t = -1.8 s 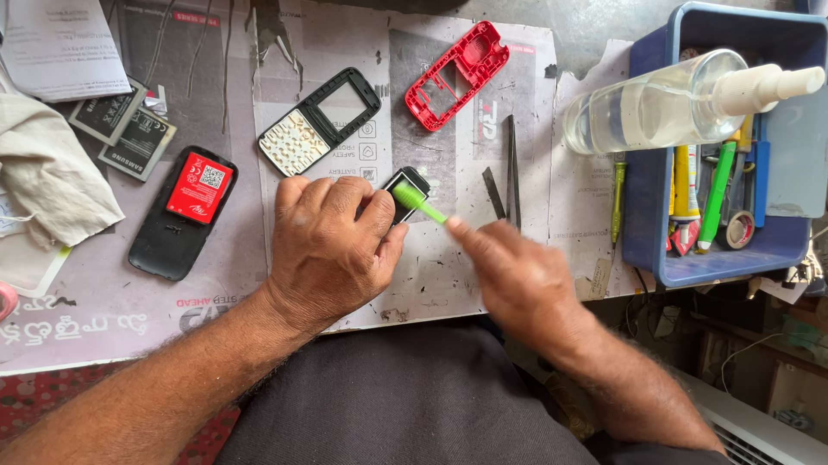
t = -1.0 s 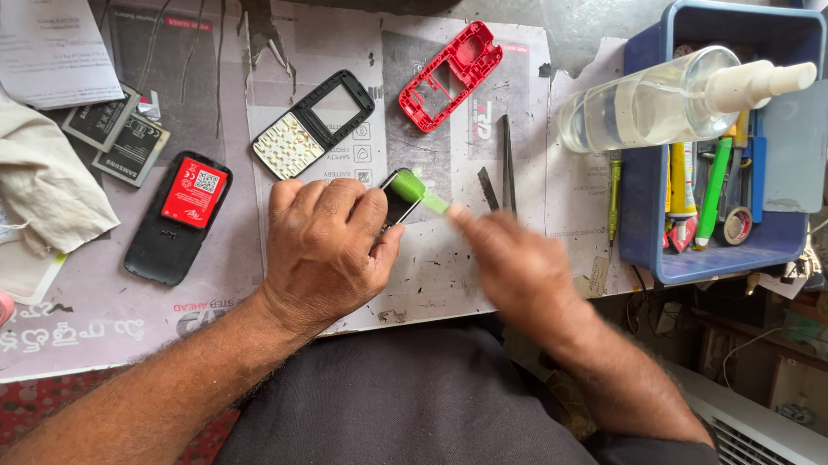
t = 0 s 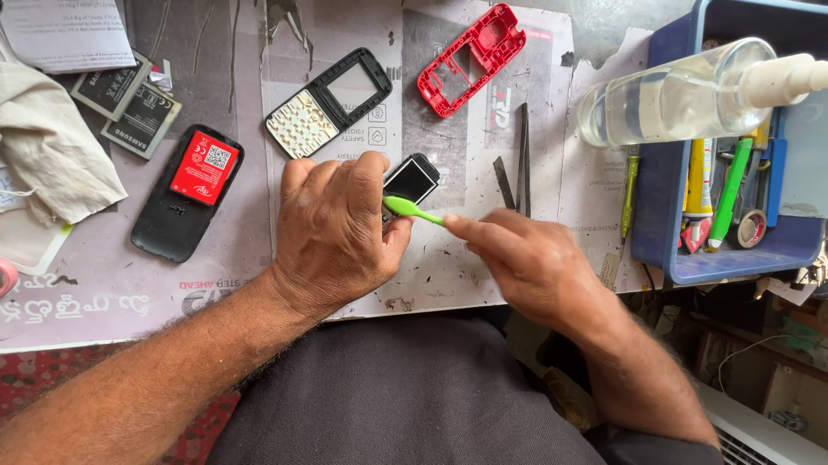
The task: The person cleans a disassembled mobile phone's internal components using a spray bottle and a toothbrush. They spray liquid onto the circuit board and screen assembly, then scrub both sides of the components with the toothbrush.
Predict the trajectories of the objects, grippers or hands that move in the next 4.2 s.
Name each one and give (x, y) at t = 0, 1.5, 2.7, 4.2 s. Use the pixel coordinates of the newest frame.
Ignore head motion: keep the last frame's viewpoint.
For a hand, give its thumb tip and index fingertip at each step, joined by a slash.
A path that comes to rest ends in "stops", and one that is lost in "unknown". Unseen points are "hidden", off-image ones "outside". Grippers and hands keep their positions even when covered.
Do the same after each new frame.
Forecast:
green and purple toothbrush: (430, 217) (435, 209) (443, 209) (427, 197)
left hand: (402, 213)/(385, 161) (406, 214)/(386, 173) (407, 208)/(389, 184) (409, 212)/(388, 170)
right hand: (473, 248)/(450, 223) (485, 236)/(451, 209) (494, 231)/(466, 207) (485, 228)/(449, 197)

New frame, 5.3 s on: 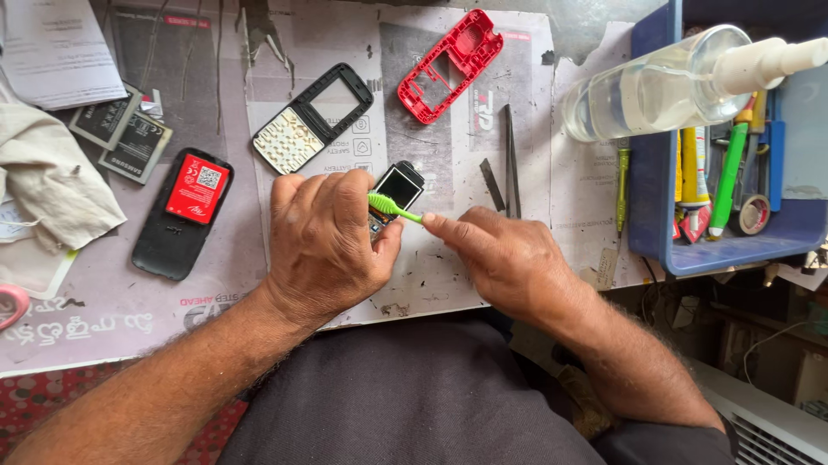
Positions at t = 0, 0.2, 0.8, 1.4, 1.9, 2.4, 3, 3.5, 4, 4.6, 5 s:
green and purple toothbrush: (410, 216) (425, 220) (448, 206) (445, 203) (445, 210) (440, 219) (443, 217) (451, 212) (447, 212) (439, 210) (414, 210)
left hand: (396, 220)/(369, 178) (395, 219)/(370, 183) (396, 220)/(368, 182) (398, 221)/(369, 183) (398, 221)/(372, 188) (398, 222)/(374, 186) (398, 223)/(374, 185) (396, 224)/(377, 186) (396, 227)/(376, 194) (399, 224)/(378, 189) (398, 221)/(372, 168)
right hand: (458, 240)/(430, 211) (475, 247)/(444, 217) (491, 236)/(468, 209) (494, 237)/(465, 210) (489, 241)/(466, 215) (489, 250)/(459, 221) (489, 243)/(467, 216) (489, 240)/(472, 213) (487, 241)/(465, 213) (489, 240)/(464, 213) (472, 234)/(437, 204)

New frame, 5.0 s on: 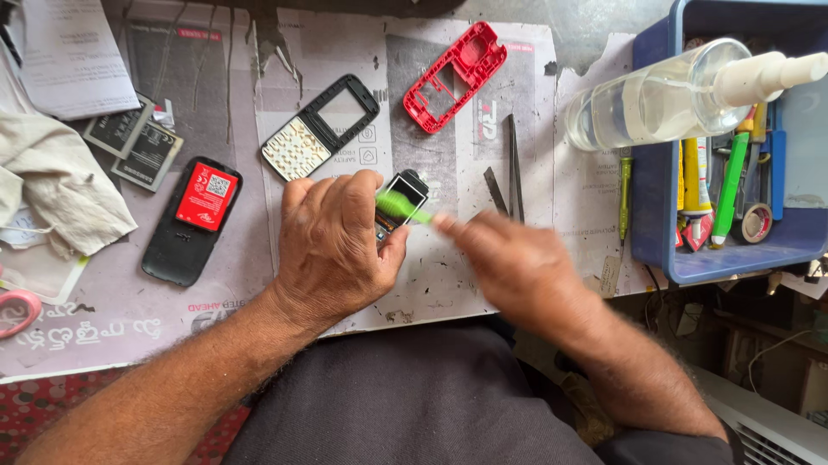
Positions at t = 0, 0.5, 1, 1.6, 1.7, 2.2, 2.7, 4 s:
green and purple toothbrush: (418, 216) (412, 222) (419, 206) (435, 234) (448, 218) (556, 182) (598, 221) (598, 221)
phone circuit board with screen: (392, 212) (392, 210) (391, 214) (390, 216) (387, 219) (387, 231) (386, 240) (393, 222)
left hand: (402, 226)/(378, 175) (402, 227)/(377, 174) (403, 227)/(375, 174) (397, 230)/(376, 181) (400, 234)/(375, 184) (407, 245)/(377, 198) (384, 276)/(354, 227) (394, 243)/(376, 209)
right hand: (474, 240)/(441, 210) (462, 245)/(432, 216) (472, 240)/(442, 209) (480, 266)/(458, 236) (487, 249)/(468, 223) (573, 218)/(572, 184) (423, 245)/(443, 208) (409, 243)/(435, 196)

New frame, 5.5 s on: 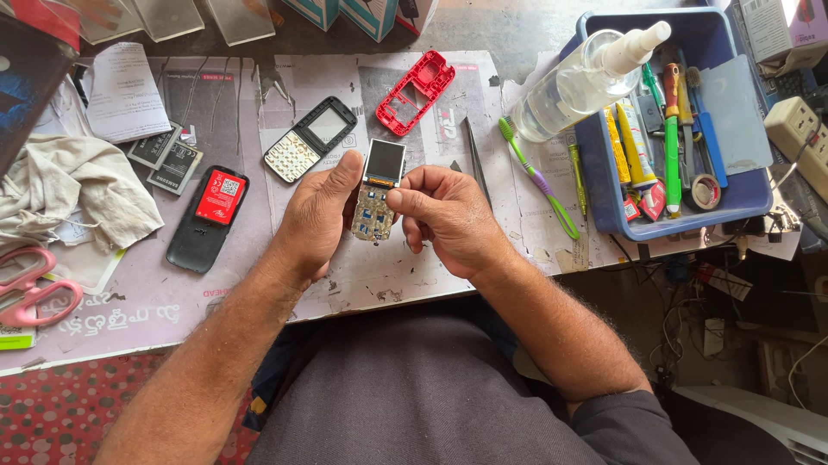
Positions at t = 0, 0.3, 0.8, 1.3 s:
left hand: (343, 158)/(386, 188) (335, 151)/(389, 180) (350, 156)/(397, 166) (336, 152)/(405, 173)
right hand: (395, 192)/(400, 198) (390, 200)/(391, 204) (383, 205)/(395, 197) (392, 201)/(403, 151)

